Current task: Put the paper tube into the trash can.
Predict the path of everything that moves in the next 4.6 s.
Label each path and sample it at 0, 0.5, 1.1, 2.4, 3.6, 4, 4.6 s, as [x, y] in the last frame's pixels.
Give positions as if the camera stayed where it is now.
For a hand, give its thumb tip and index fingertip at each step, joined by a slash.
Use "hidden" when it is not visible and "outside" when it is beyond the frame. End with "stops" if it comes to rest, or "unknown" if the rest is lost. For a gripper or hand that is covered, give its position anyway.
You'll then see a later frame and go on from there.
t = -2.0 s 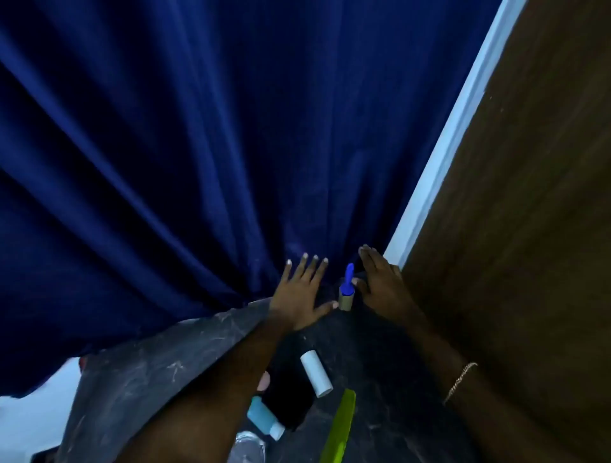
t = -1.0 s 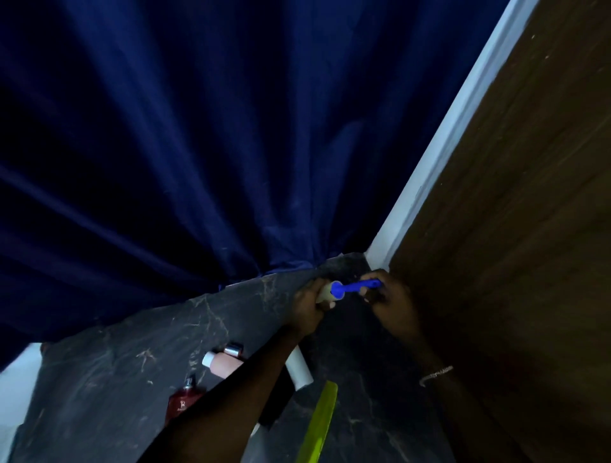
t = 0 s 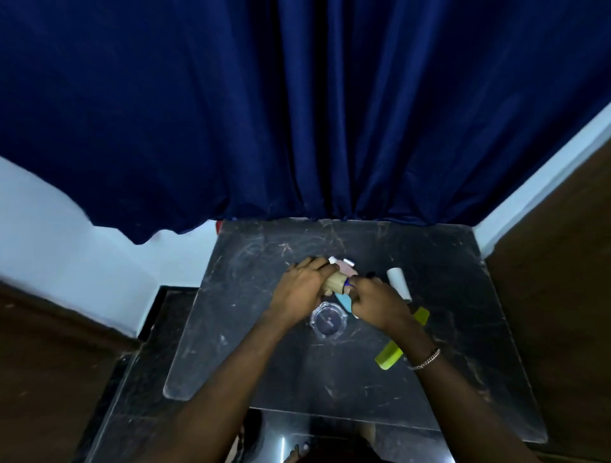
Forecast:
brown cardboard tube: [334, 283] [250, 320] [141, 422] outside outside outside hidden
blue lint roller handle: [347, 285] [264, 318] [161, 407] [172, 432] [175, 431] [134, 440] [184, 385]
left hand: [325, 292]/[338, 267] [245, 331]/[248, 303] [147, 439]/[136, 409] outside outside outside [157, 437]/[129, 408]
right hand: [353, 294]/[354, 290] [270, 323]/[274, 317] [158, 412]/[168, 401] [189, 439]/[194, 438] [190, 443]/[193, 444] [151, 456]/[156, 456] [199, 409]/[201, 411]

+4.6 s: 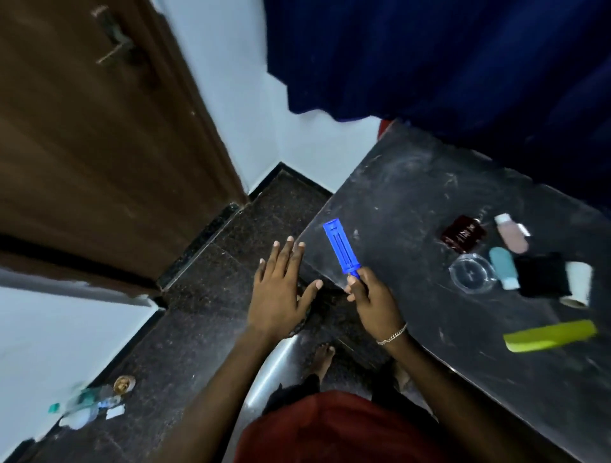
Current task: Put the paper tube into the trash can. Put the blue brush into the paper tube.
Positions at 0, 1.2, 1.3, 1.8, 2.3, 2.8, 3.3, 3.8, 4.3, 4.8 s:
blue lint roller handle: [344, 251] outside outside outside outside outside outside outside outside outside
white paper tube: [577, 284] [577, 284] [577, 284] [574, 298] outside outside outside [610, 205] outside outside
left hand: [317, 278]/[298, 242] outside outside [604, 311]/[603, 292] outside outside outside outside outside outside
right hand: [352, 278]/[350, 281] outside outside outside outside outside outside outside outside outside

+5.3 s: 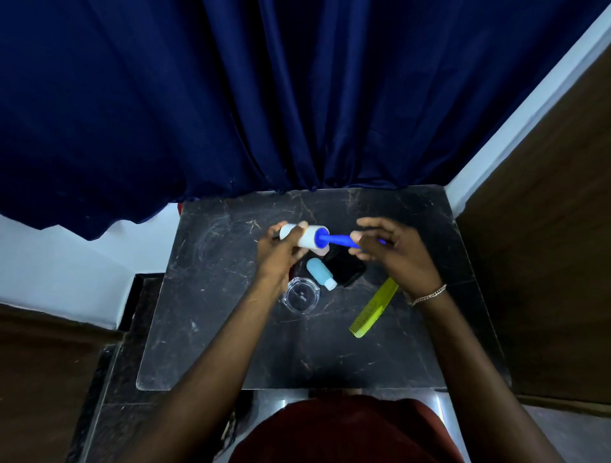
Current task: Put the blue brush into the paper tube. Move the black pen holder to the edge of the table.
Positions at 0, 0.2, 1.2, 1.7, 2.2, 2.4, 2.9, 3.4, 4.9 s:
blue lint roller handle: [336, 240] [349, 227] [406, 184] [411, 173] [409, 173] [412, 173] stops
white paper tube: [305, 237] [322, 239] [378, 214] [398, 197] [400, 196] stops
black mesh pen holder: [345, 266] [345, 266] [345, 266] [345, 266] [345, 266] [345, 266] [345, 266] [345, 266] [335, 242]
left hand: [303, 224]/[292, 224] [316, 227]/[318, 233] [393, 218]/[380, 214] [394, 214]/[392, 195] [397, 207]/[393, 192] [399, 206]/[395, 186] [398, 212]/[394, 188] [384, 226]/[372, 199] [334, 253]/[325, 257]
right hand: [355, 237]/[357, 224] [351, 240]/[354, 226] [395, 198]/[396, 198] [412, 186]/[409, 180] [410, 182]/[411, 179] [413, 184]/[413, 180] [414, 186]/[413, 181] [415, 205]/[424, 188] [341, 249]/[344, 236]

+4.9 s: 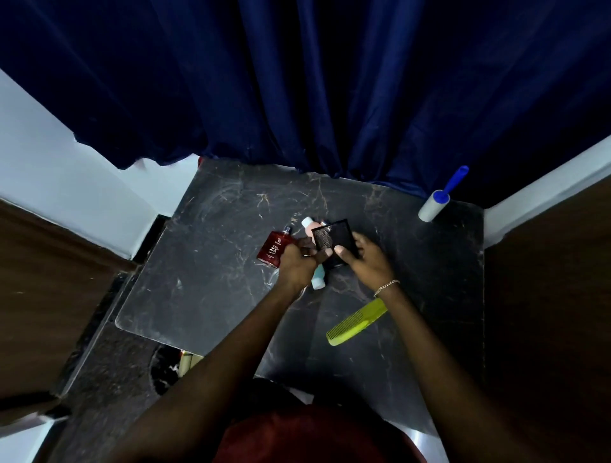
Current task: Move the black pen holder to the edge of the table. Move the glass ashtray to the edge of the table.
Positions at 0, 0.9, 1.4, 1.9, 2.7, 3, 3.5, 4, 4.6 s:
black mesh pen holder: [335, 242] [228, 185] [210, 168] stops
glass ashtray: [293, 297] [293, 297] [293, 297] [293, 297] [293, 297] [293, 297] [293, 297] [295, 290] [284, 287]
left hand: [329, 254]/[319, 256] [217, 204]/[212, 185] [205, 181]/[198, 165] [204, 181]/[196, 167] [203, 211]/[195, 191] [221, 241]/[215, 214] [268, 280]/[266, 270] [274, 284]/[271, 287] [261, 282]/[258, 285]
right hand: [337, 252]/[347, 238] [226, 206]/[237, 181] [213, 185]/[221, 161] [214, 186]/[220, 163] [219, 199]/[235, 171] [234, 224]/[253, 200] [305, 287]/[311, 280] [294, 293]/[306, 300] [286, 293]/[287, 300]

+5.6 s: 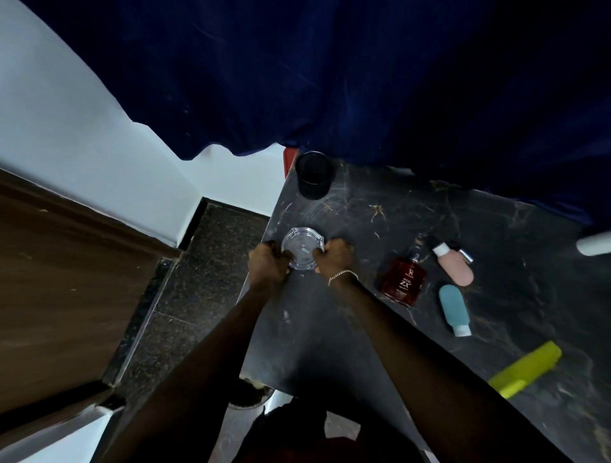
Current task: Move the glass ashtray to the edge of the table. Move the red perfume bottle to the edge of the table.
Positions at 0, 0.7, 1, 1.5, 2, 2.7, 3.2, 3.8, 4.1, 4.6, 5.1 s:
glass ashtray: [303, 248] [296, 230] stops
red perfume bottle: [403, 281] [403, 281] [403, 281] [403, 281] [403, 281] [404, 280] [417, 274] [403, 290] [399, 291] [417, 299] [442, 330]
silver perfume cap: [466, 255] [466, 255] [466, 255] [466, 255] [466, 255] [466, 255] [466, 255] [466, 255] [469, 253] [482, 248] [497, 300]
left hand: [288, 255]/[284, 262] [282, 232]/[275, 237] [282, 234]/[274, 237] [296, 245]/[289, 232] [384, 281]/[370, 258] [410, 301]/[399, 287] [437, 285]/[429, 266] [425, 304]/[413, 282] [422, 307]/[409, 284] [441, 316]/[435, 292] [466, 347]/[460, 324]
right hand: [315, 250]/[321, 257] [304, 229]/[313, 238] [310, 230]/[316, 235] [332, 251]/[337, 247] [418, 289]/[420, 286] [414, 292]/[426, 285] [445, 289]/[453, 274] [484, 262]/[487, 259] [488, 259]/[491, 264] [498, 263]/[499, 258] [530, 321]/[523, 298]

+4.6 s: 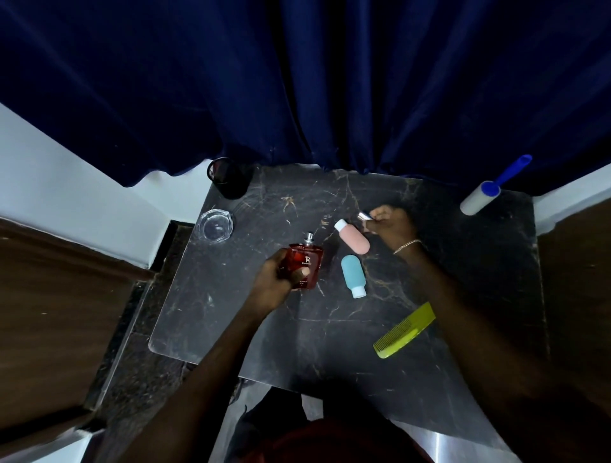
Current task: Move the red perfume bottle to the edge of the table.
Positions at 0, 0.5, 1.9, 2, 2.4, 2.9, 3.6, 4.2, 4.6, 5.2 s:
red perfume bottle: [304, 265] [325, 288] [332, 298] [330, 295] [306, 281] [268, 247] [262, 180] [261, 177] [261, 177] [255, 176]
silver perfume cap: [365, 218] [356, 254] [345, 258] [341, 255] [316, 243] [273, 218] [264, 168] [263, 166] [262, 166] [255, 163]
left hand: [308, 272]/[303, 252] [326, 293]/[324, 276] [337, 296]/[336, 279] [335, 293]/[334, 278] [307, 282]/[308, 266] [268, 255]/[267, 241] [254, 205]/[257, 192] [260, 206]/[259, 185] [260, 208]/[259, 186] [267, 227]/[263, 201]
right hand: [367, 225]/[372, 222] [364, 261]/[361, 244] [337, 289]/[342, 242] [335, 287]/[338, 239] [309, 274]/[315, 228] [259, 246]/[265, 238] [263, 189]/[266, 176] [263, 187]/[265, 173] [264, 187]/[268, 172] [273, 206]/[290, 178]

